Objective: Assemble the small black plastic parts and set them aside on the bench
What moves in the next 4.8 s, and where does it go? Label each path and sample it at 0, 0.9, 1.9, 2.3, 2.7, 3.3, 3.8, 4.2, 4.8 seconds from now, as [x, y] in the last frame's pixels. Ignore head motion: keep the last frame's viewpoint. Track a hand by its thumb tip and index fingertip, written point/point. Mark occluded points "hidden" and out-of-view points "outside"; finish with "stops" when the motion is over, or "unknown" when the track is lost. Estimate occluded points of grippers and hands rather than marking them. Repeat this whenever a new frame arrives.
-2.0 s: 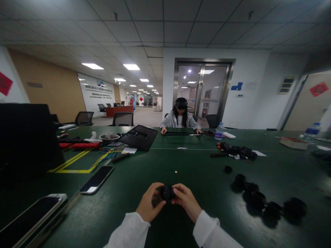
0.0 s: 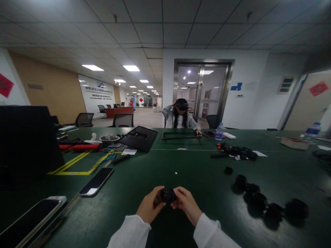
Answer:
left hand: [164, 204]/[164, 190] [163, 199]/[163, 188] [164, 204]/[163, 192] [161, 196]/[162, 186] [165, 202]/[162, 194] [164, 203]/[164, 186] [164, 203]/[165, 188] [162, 196]/[160, 204] [163, 199]/[162, 187]

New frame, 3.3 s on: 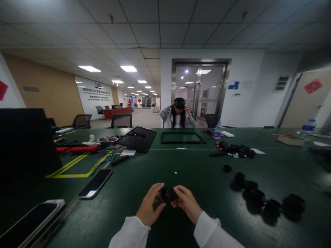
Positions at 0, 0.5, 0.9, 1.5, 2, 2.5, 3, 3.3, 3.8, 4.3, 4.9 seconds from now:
left hand: [163, 203]/[164, 185] [164, 203]/[165, 187] [161, 196]/[159, 203] [162, 199]/[161, 186] [162, 197]/[162, 197] [163, 201]/[163, 189] [162, 200]/[162, 192] [161, 202]/[165, 188] [162, 203]/[164, 187] [160, 196]/[158, 203] [158, 203]/[164, 190]

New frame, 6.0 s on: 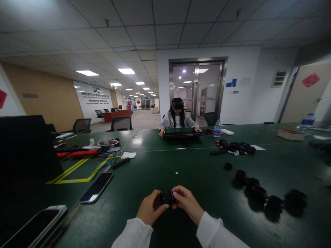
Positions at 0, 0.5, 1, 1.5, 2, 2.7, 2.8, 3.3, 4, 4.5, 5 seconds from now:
left hand: [166, 205]/[164, 198] [160, 195]/[159, 207] [160, 199]/[161, 186] [163, 203]/[164, 187] [163, 199]/[163, 190] [158, 207]/[163, 184] [159, 207]/[164, 185] [166, 205]/[165, 193] [157, 195]/[162, 194] [163, 203]/[166, 188] [165, 201]/[164, 193]
right hand: [174, 192]/[172, 193] [172, 200]/[169, 193] [176, 192]/[175, 190] [175, 194]/[174, 192] [174, 196]/[172, 194] [176, 191]/[175, 191] [176, 191]/[175, 192] [175, 192]/[174, 194] [175, 195]/[175, 191] [175, 194]/[175, 191] [173, 199]/[172, 193]

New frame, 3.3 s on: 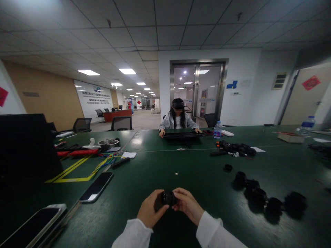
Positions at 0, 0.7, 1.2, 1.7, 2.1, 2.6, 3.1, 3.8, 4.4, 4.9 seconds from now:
left hand: [166, 205]/[165, 193] [157, 196]/[162, 194] [163, 203]/[166, 188] [164, 201]/[164, 194] [162, 194]/[161, 207] [163, 201]/[165, 190] [163, 199]/[162, 188] [163, 198]/[159, 205] [164, 202]/[162, 188] [166, 204]/[164, 196]
right hand: [175, 193]/[173, 195] [175, 195]/[175, 192] [175, 194]/[175, 192] [173, 200]/[172, 194] [173, 204]/[172, 196] [174, 198]/[174, 193] [173, 201]/[173, 194] [173, 199]/[172, 195] [175, 193]/[174, 192] [175, 192]/[174, 192]

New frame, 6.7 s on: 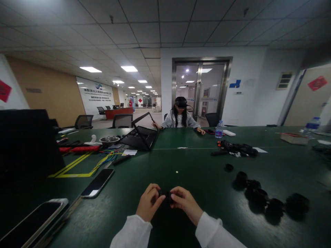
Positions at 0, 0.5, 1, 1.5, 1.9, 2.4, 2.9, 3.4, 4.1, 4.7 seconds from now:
left hand: [163, 196]/[159, 201] [164, 199]/[164, 188] [165, 199]/[163, 193] [164, 201]/[162, 193] [162, 196]/[163, 190] [165, 199]/[163, 194] [164, 203]/[168, 190] [166, 203]/[167, 187] [165, 198]/[166, 197] [167, 203]/[167, 188]
right hand: [172, 195]/[172, 194] [174, 193]/[173, 190] [175, 192]/[173, 190] [174, 192]/[173, 191] [174, 193]/[173, 192] [175, 191]/[174, 191] [175, 190]/[174, 191] [176, 188]/[175, 191] [176, 199]/[175, 193] [177, 195]/[175, 192]

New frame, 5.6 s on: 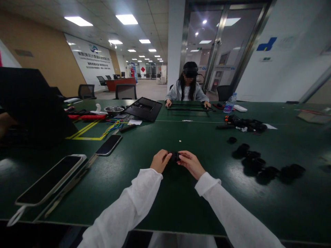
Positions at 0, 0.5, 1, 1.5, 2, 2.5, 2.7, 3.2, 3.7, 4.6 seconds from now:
left hand: [170, 154]/[171, 157] [170, 159]/[170, 152] [172, 159]/[170, 157] [171, 162]/[170, 151] [170, 156]/[169, 160] [170, 157]/[169, 156] stops

